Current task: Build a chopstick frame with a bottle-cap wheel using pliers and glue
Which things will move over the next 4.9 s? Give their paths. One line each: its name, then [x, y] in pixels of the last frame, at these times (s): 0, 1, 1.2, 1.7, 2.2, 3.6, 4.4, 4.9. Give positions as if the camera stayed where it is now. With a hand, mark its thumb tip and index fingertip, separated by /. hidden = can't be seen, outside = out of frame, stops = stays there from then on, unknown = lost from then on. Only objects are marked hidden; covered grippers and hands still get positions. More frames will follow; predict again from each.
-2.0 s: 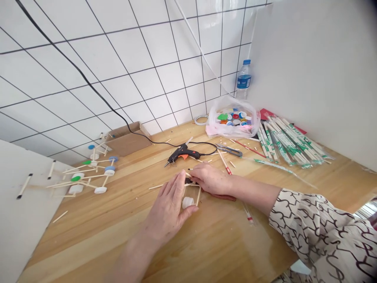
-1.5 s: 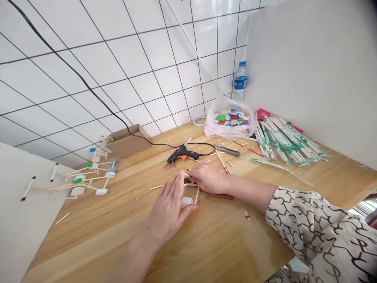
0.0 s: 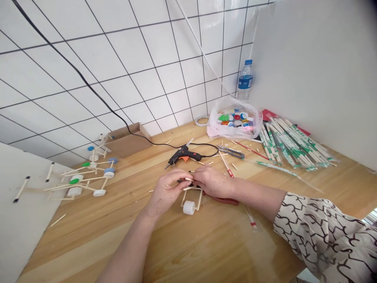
short chopstick piece: [189, 180] [188, 190] [188, 190] [188, 193] [187, 194] [189, 180] stops
left hand: [190, 181]/[194, 181] [189, 191]/[192, 191] [189, 192]/[191, 193] [188, 194]/[192, 197] [187, 196]/[192, 199] [190, 179]/[192, 181] stops
right hand: [194, 182]/[194, 186] [194, 181]/[194, 187] [194, 181]/[195, 187] [194, 181]/[196, 188] [195, 180]/[196, 188] [202, 171]/[197, 174] [226, 145]/[225, 147] [191, 159]/[190, 152]

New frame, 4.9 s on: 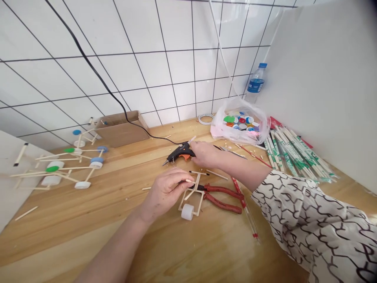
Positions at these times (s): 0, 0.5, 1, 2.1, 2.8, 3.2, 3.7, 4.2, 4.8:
black hot glue gun: [182, 150] [181, 135] [236, 148] [240, 137] [230, 157] [222, 168] stops
right hand: [193, 159]/[192, 150] [193, 147]/[190, 140] [226, 162]/[226, 161] [235, 157]/[239, 152] [230, 171]/[222, 163] [224, 184]/[210, 173] [223, 186]/[216, 181] stops

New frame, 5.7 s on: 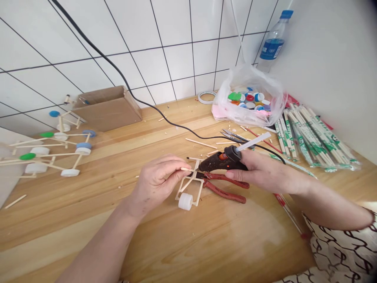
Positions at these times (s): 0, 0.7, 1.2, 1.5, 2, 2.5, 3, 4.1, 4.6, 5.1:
black hot glue gun: [226, 160] [221, 168] [218, 186] [218, 190] [219, 193] [213, 198] [214, 199] [218, 194] [220, 183] [222, 177]
right hand: [223, 174]/[213, 168] [224, 180]/[212, 174] [231, 191]/[215, 184] [231, 191]/[211, 182] [230, 192]/[213, 186] [231, 196]/[207, 188] [232, 198]/[208, 189] [234, 192]/[215, 186] [230, 185]/[219, 184] [228, 185]/[221, 180]

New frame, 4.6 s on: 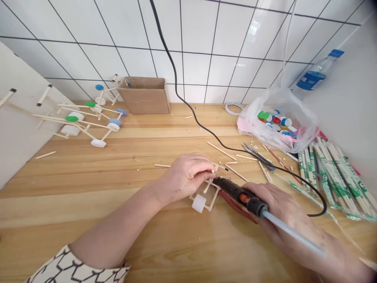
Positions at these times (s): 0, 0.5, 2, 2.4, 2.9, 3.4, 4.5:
black hot glue gun: [242, 197] [245, 191] [234, 152] [230, 150] [240, 158] [247, 170] [240, 204]
right hand: [253, 201]/[241, 196] [250, 200]/[242, 193] [235, 161]/[247, 166] [231, 159]/[247, 160] [241, 167]/[249, 171] [247, 183]/[231, 171] [253, 202]/[239, 196]

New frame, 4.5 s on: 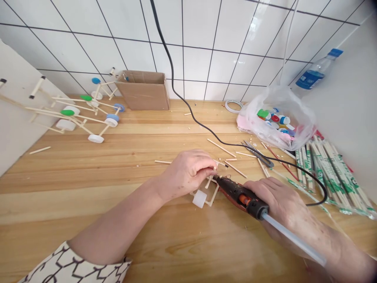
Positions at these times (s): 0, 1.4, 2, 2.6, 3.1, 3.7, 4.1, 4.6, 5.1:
black hot glue gun: [242, 198] [248, 125] [202, 131] [201, 134] stops
left hand: [218, 168]/[216, 174] [217, 170]/[217, 177] [218, 170]/[218, 178] [219, 171]/[219, 179] [218, 171]/[220, 175] [219, 169]/[218, 176] [212, 169]/[216, 172] [203, 169]/[210, 171] [194, 153]/[195, 156]
right hand: [253, 197]/[240, 191] [247, 131]/[246, 134] [202, 136]/[206, 141] [211, 138]/[211, 138] [228, 181]/[224, 170] [221, 171]/[215, 173] [219, 172]/[214, 176] [221, 171]/[217, 177] [222, 170]/[218, 178]

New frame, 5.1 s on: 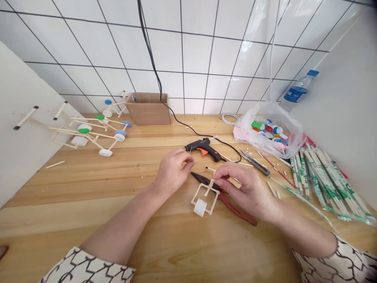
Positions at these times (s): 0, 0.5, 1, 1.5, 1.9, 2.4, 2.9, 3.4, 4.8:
chopstick frame with white bottle-cap wheel: [206, 194] [206, 194] [206, 194] [206, 195] [205, 194] [206, 194] [211, 193] stops
left hand: [194, 164]/[195, 166] [188, 154]/[187, 157] [203, 168]/[201, 173] [208, 175]/[210, 177] [201, 178]/[207, 179] [196, 182]/[203, 186] [197, 192]/[202, 187] [198, 196]/[205, 189] [195, 194]/[202, 190]

